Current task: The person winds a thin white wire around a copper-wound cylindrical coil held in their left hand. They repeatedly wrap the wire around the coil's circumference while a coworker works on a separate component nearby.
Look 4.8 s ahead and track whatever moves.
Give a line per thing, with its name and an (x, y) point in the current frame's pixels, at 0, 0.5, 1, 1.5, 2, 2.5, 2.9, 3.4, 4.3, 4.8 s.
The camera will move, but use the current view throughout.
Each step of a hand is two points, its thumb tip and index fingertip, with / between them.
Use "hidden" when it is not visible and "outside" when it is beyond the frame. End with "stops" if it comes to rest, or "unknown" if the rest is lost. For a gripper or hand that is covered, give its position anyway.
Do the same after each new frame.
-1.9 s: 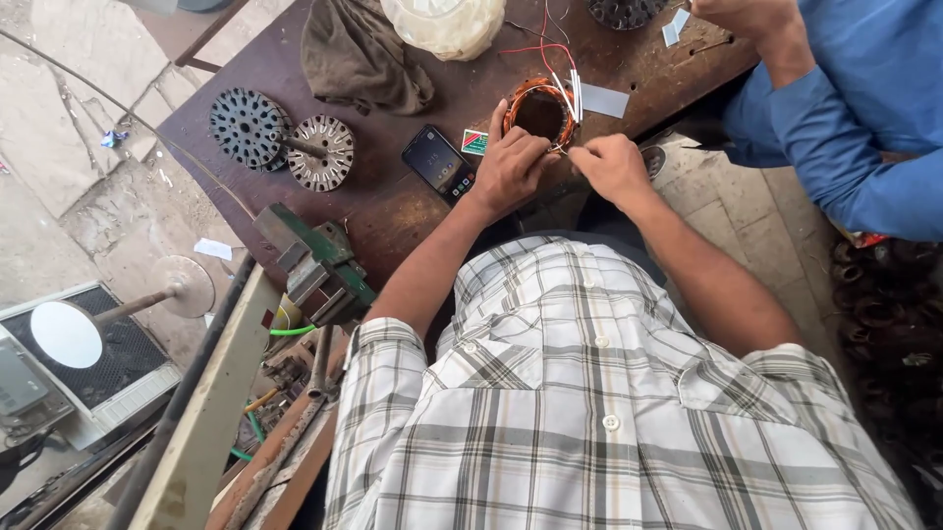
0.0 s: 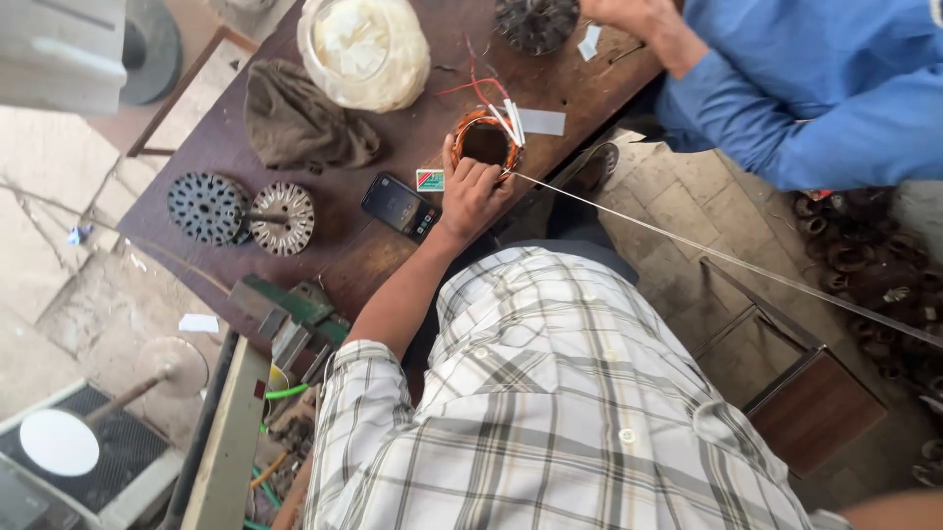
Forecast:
copper-wound coil with lead wires: (486, 144) (486, 140) (481, 137) (480, 140) (481, 141) (480, 141) (481, 140) (473, 138) stops
thin white binding wire: hidden (696, 258) (559, 159) (559, 175) (604, 197) (589, 201) (565, 182) (543, 171) (503, 151) (545, 161)
left hand: (509, 175)/(499, 169) (510, 170)/(500, 159) (513, 171)/(501, 134) (512, 170)/(509, 143) (510, 170)/(494, 141) (509, 169)/(495, 138) (510, 169)/(491, 131) (521, 166)/(503, 128) (506, 167)/(479, 115) (504, 165)/(483, 113)

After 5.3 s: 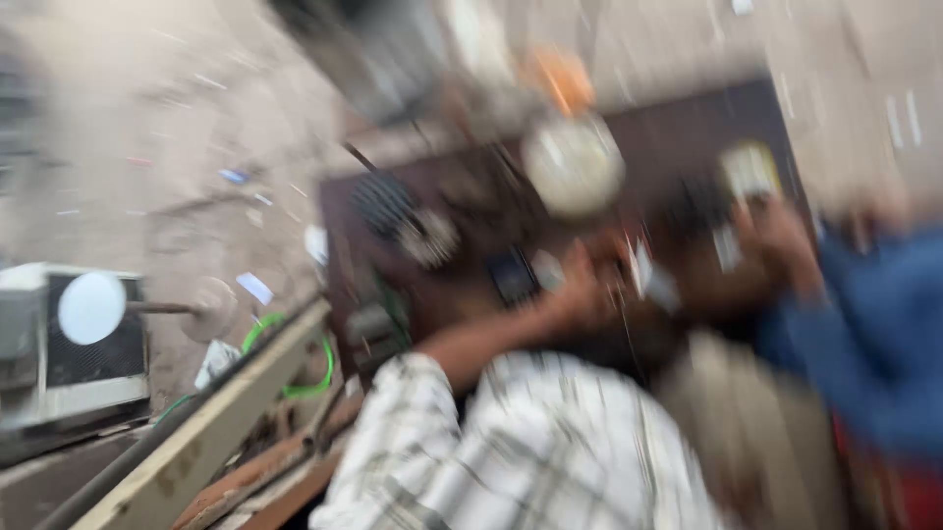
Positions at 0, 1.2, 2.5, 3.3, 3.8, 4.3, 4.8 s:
copper-wound coil with lead wires: (610, 265) (604, 273) (606, 264) (603, 255) (599, 255) (590, 256) (599, 263)
thin white binding wire: (628, 339) (636, 309) hidden (622, 270) hidden hidden hidden
left hand: (617, 296)/(624, 268) (614, 311)/(609, 294) (614, 296)/(625, 265) (614, 293)/(618, 270) (607, 284)/(621, 272) (599, 290)/(614, 280) (612, 298)/(616, 284)
right hand: (738, 294)/(742, 290) (667, 281)/(655, 300) (619, 291)/(625, 295) (615, 267)/(610, 252) (612, 238)/(609, 226) (628, 201)/(627, 188) (632, 232)/(633, 218)

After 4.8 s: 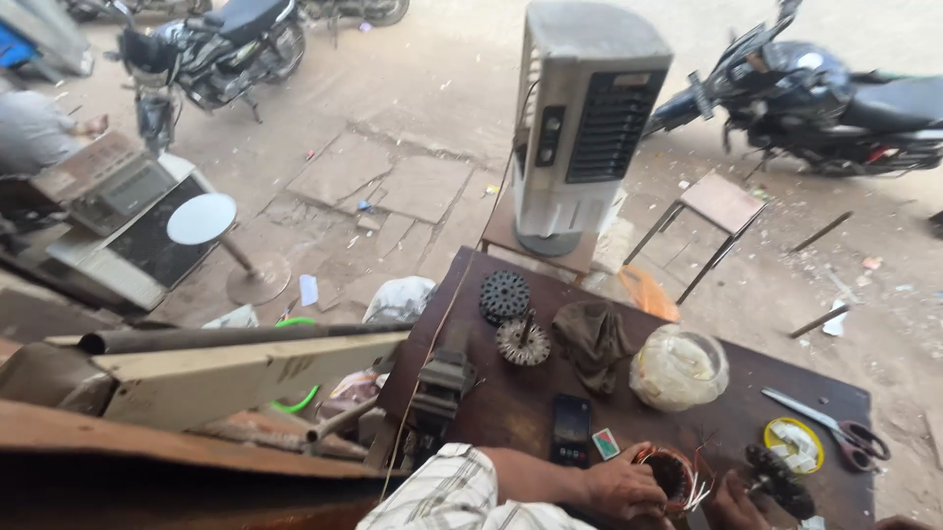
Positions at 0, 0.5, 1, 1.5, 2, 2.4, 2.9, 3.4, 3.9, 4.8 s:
thin white binding wire: hidden hidden (664, 519) (660, 518) (664, 517) (667, 516) outside (660, 520) hidden hidden
right hand: (699, 473)/(706, 461) (836, 519)/(835, 501) (808, 517)/(807, 496) (667, 509)/(677, 524) (665, 503)/(678, 517) (671, 506)/(681, 516) (793, 498)/(806, 503) (828, 454)/(840, 454) (835, 428)/(848, 427) (696, 518)/(681, 504)

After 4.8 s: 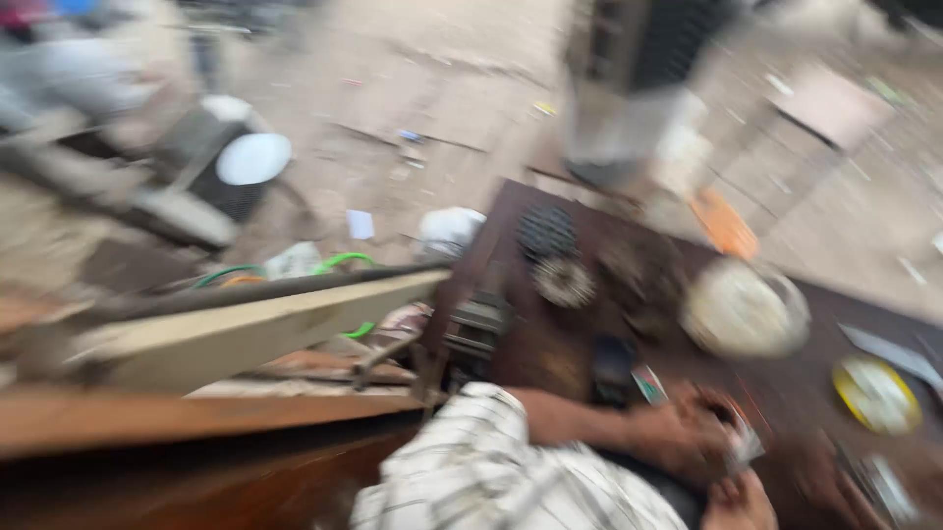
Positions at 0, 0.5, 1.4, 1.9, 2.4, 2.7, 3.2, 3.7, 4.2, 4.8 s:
thin white binding wire: hidden outside (712, 466) (690, 517) outside (698, 466) (694, 491) (694, 487) (692, 485) (713, 481)
left hand: (714, 478)/(744, 455) (687, 469)/(721, 435) (696, 470)/(722, 421) (692, 469)/(724, 431) (684, 467)/(723, 442) (687, 465)/(725, 438) (683, 466)/(727, 455) (685, 464)/(727, 452) (686, 464)/(721, 448) (721, 473)/(717, 458)
right hand: (753, 461)/(738, 446) (732, 528)/outside (714, 465)/(721, 459) outside outside (695, 473)/(704, 473) (737, 491)/(743, 491) (734, 476)/(721, 482) (744, 455)/(731, 455) (735, 453)/(740, 449)

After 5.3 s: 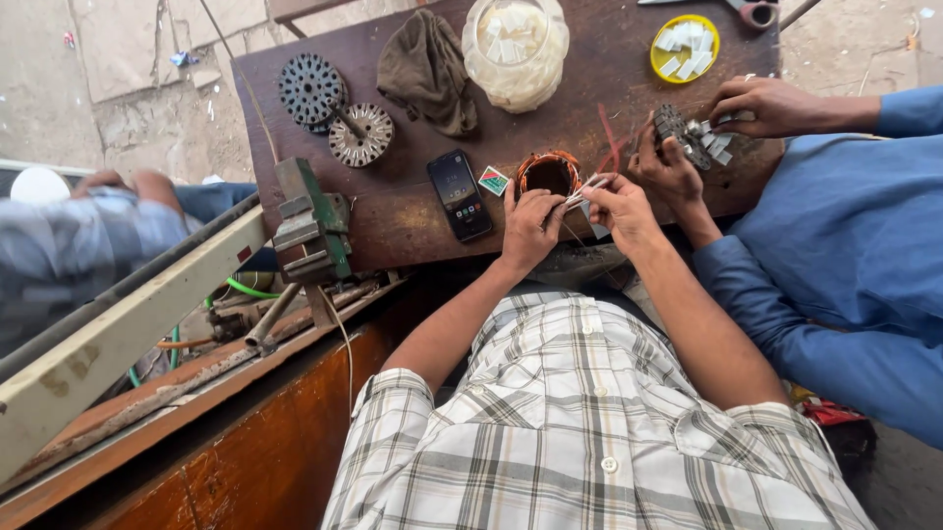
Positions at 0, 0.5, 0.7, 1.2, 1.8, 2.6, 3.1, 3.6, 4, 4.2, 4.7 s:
right hand: (583, 186)/(590, 178) (576, 194)/(577, 178) (576, 194)/(578, 185) (582, 208)/(583, 202) (576, 204)/(579, 201) (577, 199)/(588, 194) (573, 198)/(583, 192) (581, 189)/(583, 180) (584, 196)/(585, 188) (588, 206)/(590, 200) (587, 216)/(589, 211)

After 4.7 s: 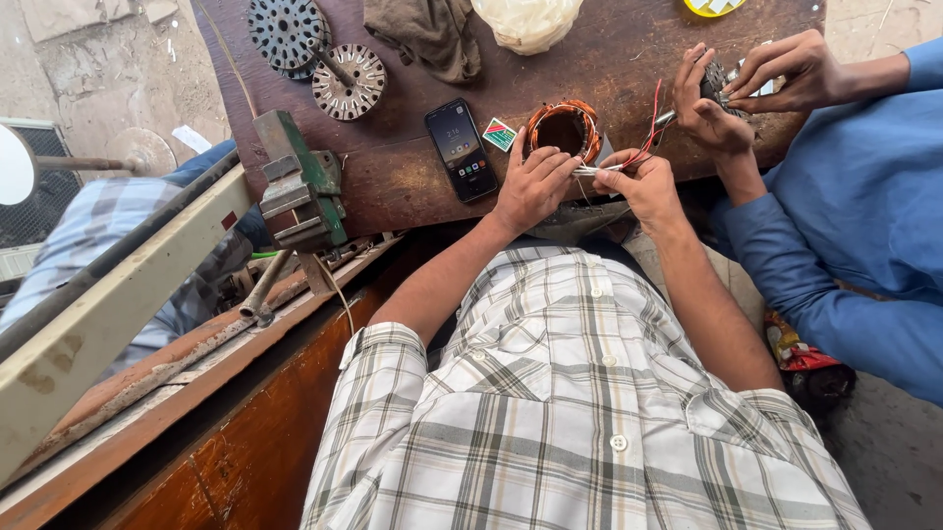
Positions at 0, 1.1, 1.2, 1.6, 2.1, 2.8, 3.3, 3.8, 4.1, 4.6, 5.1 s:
right hand: (600, 171)/(602, 165) (594, 161)/(609, 143) (577, 178)/(593, 160) (610, 192)/(597, 202) (605, 150)/(597, 170) (596, 155)/(600, 160) (595, 141)/(593, 144) (592, 149)/(592, 156) (594, 152)/(597, 158) (587, 157)/(594, 158) (587, 157)/(594, 158)

